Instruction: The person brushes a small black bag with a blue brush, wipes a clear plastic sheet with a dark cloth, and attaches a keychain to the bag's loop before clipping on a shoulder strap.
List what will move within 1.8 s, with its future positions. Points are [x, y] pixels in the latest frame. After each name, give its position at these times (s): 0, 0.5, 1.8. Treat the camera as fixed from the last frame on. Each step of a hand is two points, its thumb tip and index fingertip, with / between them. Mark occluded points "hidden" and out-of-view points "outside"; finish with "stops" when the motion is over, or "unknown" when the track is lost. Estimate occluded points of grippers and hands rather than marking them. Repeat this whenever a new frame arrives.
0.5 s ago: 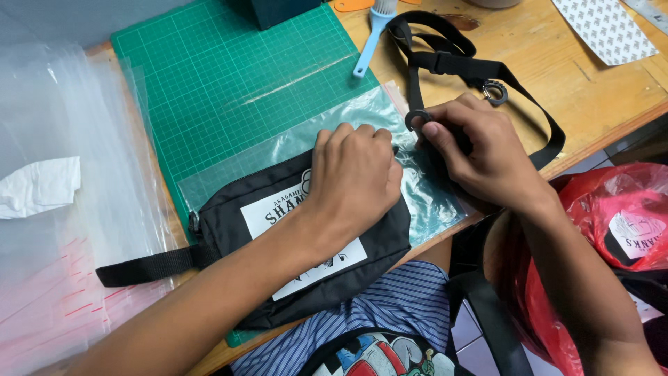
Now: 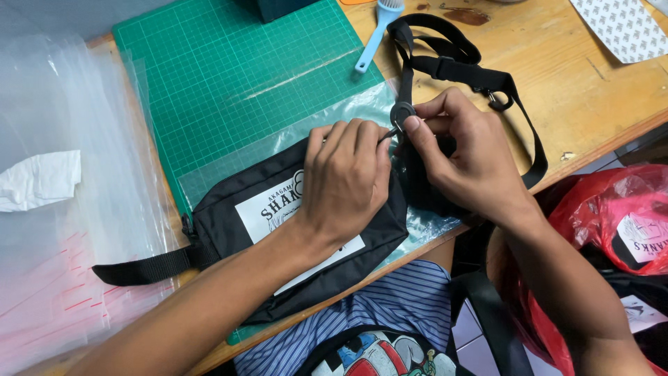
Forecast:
small black bag with white picture patch: [294, 230] [294, 227] [298, 245]
black shoulder strap: [459, 71] [449, 82] [470, 77]
dark cloth: [430, 175] [436, 163] [467, 149]
left hand: [387, 138]/[384, 142] [384, 134]/[378, 145] [223, 216]/[201, 199]
right hand: [408, 122]/[418, 122] [396, 128]/[414, 136] [542, 90]/[517, 62]

